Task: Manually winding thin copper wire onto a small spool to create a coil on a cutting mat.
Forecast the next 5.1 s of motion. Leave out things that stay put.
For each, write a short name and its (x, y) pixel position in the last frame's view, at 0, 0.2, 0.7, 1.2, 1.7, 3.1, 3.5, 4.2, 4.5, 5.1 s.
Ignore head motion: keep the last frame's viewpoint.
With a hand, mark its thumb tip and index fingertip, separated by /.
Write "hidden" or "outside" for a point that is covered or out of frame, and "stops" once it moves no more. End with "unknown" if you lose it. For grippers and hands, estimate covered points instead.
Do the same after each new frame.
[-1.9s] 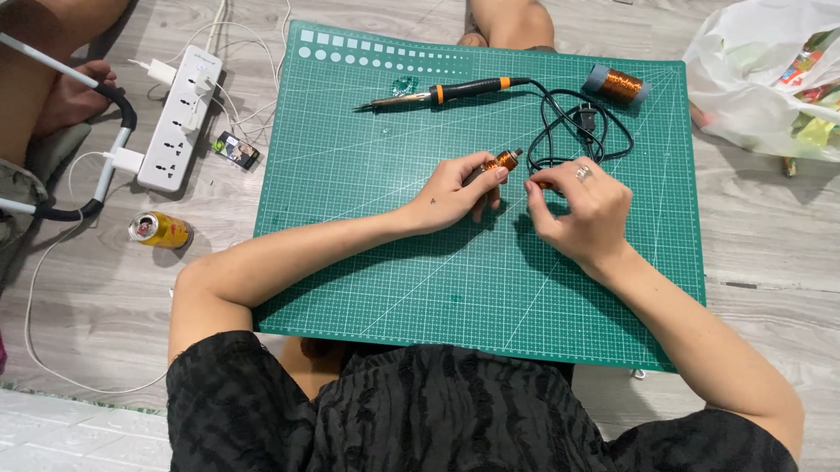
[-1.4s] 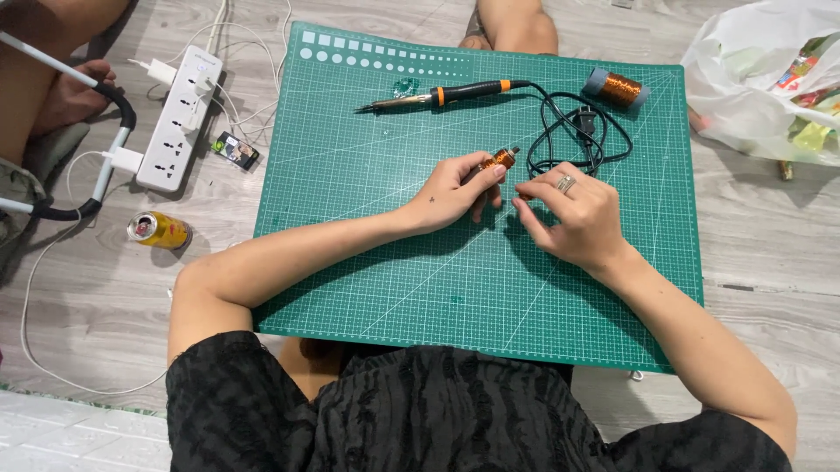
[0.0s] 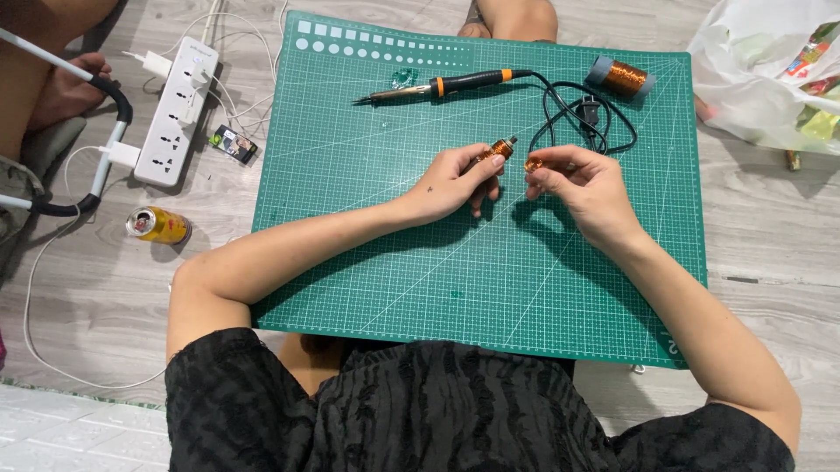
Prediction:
dark-handled tool with copper coil: (487, 159) (487, 160) (488, 160) (485, 159) (482, 157) (477, 154) (467, 151) (470, 152) (475, 162) (481, 169)
tiny copper wire bobbin: (533, 165) (539, 163) (544, 166) (512, 185) (509, 181) (526, 179) (525, 182) (525, 187) (536, 219) (479, 249)
left hand: (498, 158)/(499, 179) (498, 159)/(500, 179) (498, 159)/(500, 180) (493, 153)/(498, 174) (490, 147)/(500, 169) (478, 131)/(493, 154) (468, 123)/(486, 146) (470, 126)/(488, 145) (479, 137)/(497, 158) (489, 143)/(503, 166)
right hand: (535, 172)/(532, 155) (544, 162)/(535, 154) (543, 176)/(551, 159) (523, 192)/(519, 166) (521, 189)/(517, 179) (529, 185)/(526, 181) (536, 184)/(530, 180) (537, 186)/(535, 195) (522, 186)/(521, 165) (522, 182)/(516, 184)

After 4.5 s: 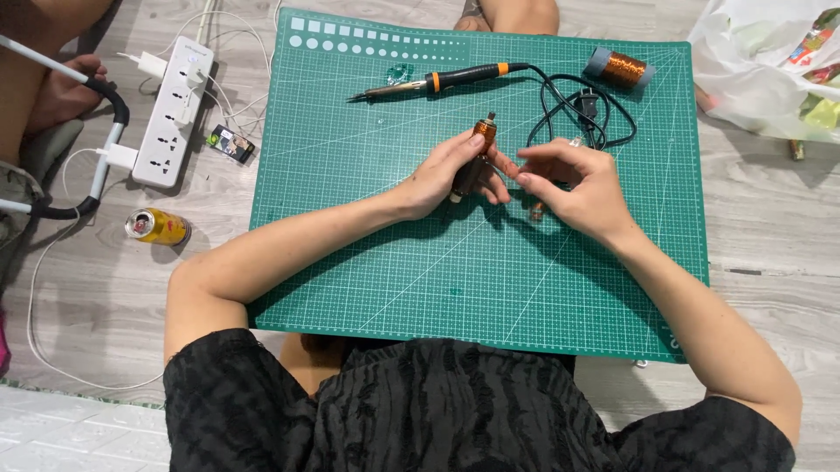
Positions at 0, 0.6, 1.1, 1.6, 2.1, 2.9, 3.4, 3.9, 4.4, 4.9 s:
dark-handled tool with copper coil: (472, 157) (478, 164) (482, 168) (482, 167) (482, 168) (485, 170) (482, 168) stops
tiny copper wire bobbin: (535, 214) (479, 245) (478, 217) stops
left hand: (476, 131)/(494, 153) (486, 137)/(501, 160) (487, 141)/(501, 166) (487, 144)/(501, 164) (489, 144)/(500, 166) (491, 146)/(503, 169) (488, 143)/(501, 168) (490, 144)/(501, 166) (484, 138)/(497, 160) (484, 138)/(498, 161)
right hand: (520, 181)/(519, 159) (520, 176)/(514, 178) (531, 166)/(526, 167) (510, 196)/(519, 165) (535, 170)/(525, 171) (549, 165)/(540, 187) (571, 150)/(548, 164) (522, 195)/(523, 176) (533, 188)/(534, 179) (536, 181)/(546, 180)

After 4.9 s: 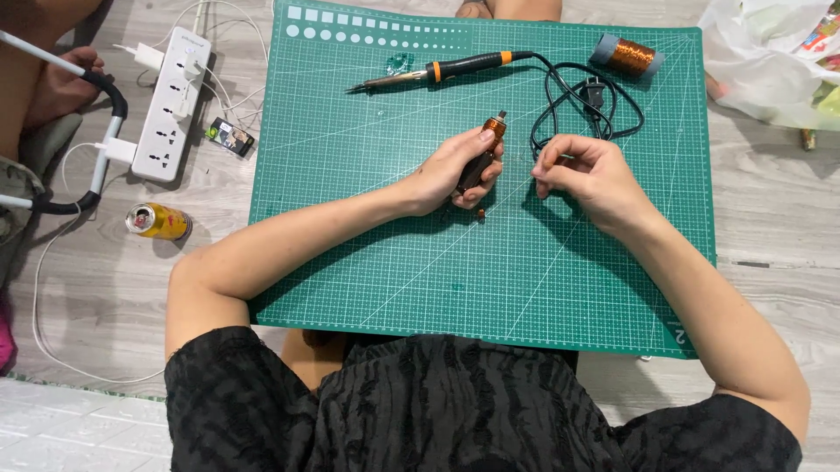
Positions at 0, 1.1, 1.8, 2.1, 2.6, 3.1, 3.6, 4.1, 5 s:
dark-handled tool with copper coil: (480, 155) (479, 150) (480, 150) (476, 151) (473, 146) (474, 147) (472, 143) stops
left hand: (485, 129)/(500, 153) (483, 122)/(498, 147) (482, 134)/(497, 151) (476, 132)/(493, 146) (470, 127)/(493, 137) (473, 124)/(491, 141) (474, 121)/(492, 139) stops
right hand: (538, 173)/(549, 172) (536, 166)/(541, 166) (551, 151)/(558, 179) (547, 159)/(553, 182) (532, 159)/(541, 130) (531, 167)/(528, 159) (524, 172)/(525, 169) (527, 177)/(533, 181) (529, 165)/(539, 175)

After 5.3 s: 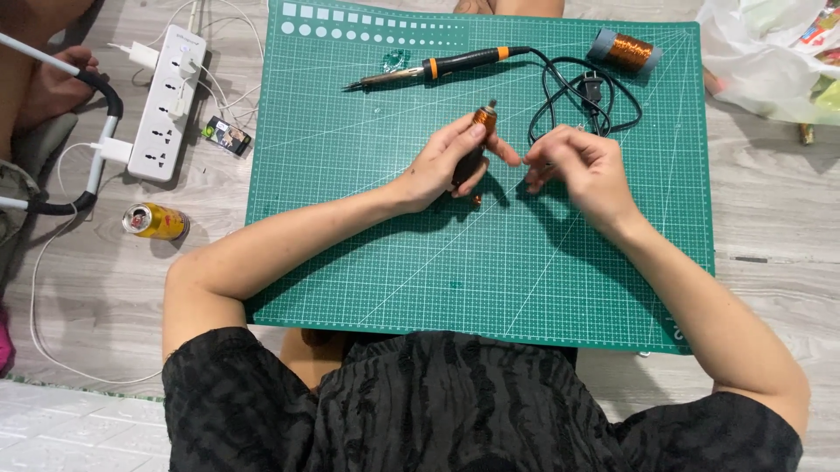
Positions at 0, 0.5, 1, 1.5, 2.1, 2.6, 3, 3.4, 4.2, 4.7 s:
dark-handled tool with copper coil: (474, 146) (485, 160) stops
left hand: (474, 120)/(491, 141) (485, 142)/(500, 161) (489, 148)/(501, 168) (494, 147)/(502, 174) (495, 154)/(501, 176) (498, 154)/(503, 179) (496, 151)/(500, 173) stops
right hand: (547, 140)/(532, 159) (511, 177)/(503, 171) (498, 200)/(493, 187) (514, 191)/(507, 182) (507, 203)/(509, 196) (514, 202)/(515, 200) (517, 199)/(516, 197) (523, 197)/(517, 202) (518, 190)/(518, 192) (526, 181)/(525, 182)

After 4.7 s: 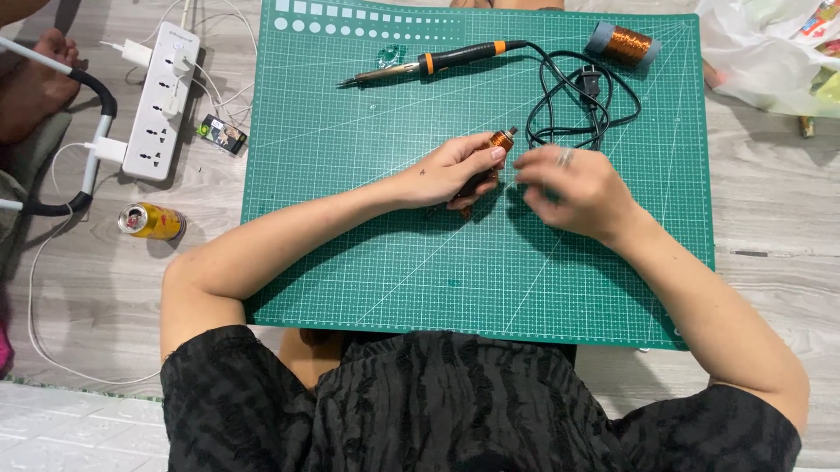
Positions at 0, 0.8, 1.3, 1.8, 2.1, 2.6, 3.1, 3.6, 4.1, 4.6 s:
dark-handled tool with copper coil: (484, 161) (482, 155) (485, 157) (482, 154) (481, 152) (476, 149) (476, 149) (468, 145) stops
tiny copper wire bobbin: (465, 212) (465, 212) (465, 212) (465, 212) (465, 212) (465, 212) (465, 212) (465, 212) (475, 184) hidden
left hand: (497, 146)/(496, 166) (492, 137)/(498, 158) (495, 142)/(501, 164) (488, 140)/(494, 159) (486, 133)/(495, 156) (482, 129)/(491, 153) (483, 132)/(492, 155) (476, 128)/(487, 148) (476, 123)/(487, 144) (475, 121)/(487, 139)
right hand: (524, 178)/(523, 178) (520, 181)/(510, 191) (518, 174)/(518, 177) (557, 142)/(540, 141) (570, 155)/(561, 163) (602, 135)/(590, 129) (556, 147)/(547, 90) (551, 150)/(550, 150) (540, 174)/(530, 177) (559, 170)/(532, 180)

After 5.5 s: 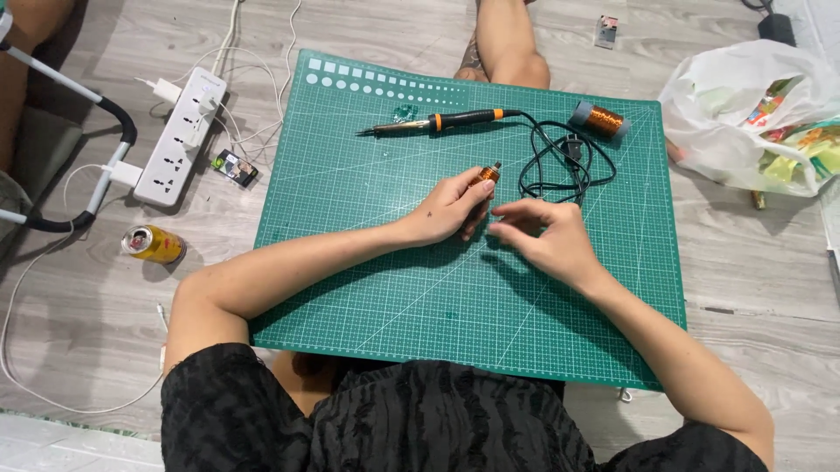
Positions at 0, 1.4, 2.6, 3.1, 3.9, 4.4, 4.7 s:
dark-handled tool with copper coil: (478, 193) (482, 207) (496, 241) (492, 229) (490, 212) (484, 197) (484, 195)
left hand: (487, 180)/(489, 199) (504, 213)/(497, 213) (507, 251)/(511, 231) (501, 241)/(506, 217) (498, 226)/(498, 194) (501, 210)/(491, 184) (502, 210)/(490, 186)
right hand: (498, 229)/(495, 213) (523, 218)/(498, 227) (510, 224)/(506, 222) (511, 215)/(511, 213) (515, 211)/(510, 212) stops

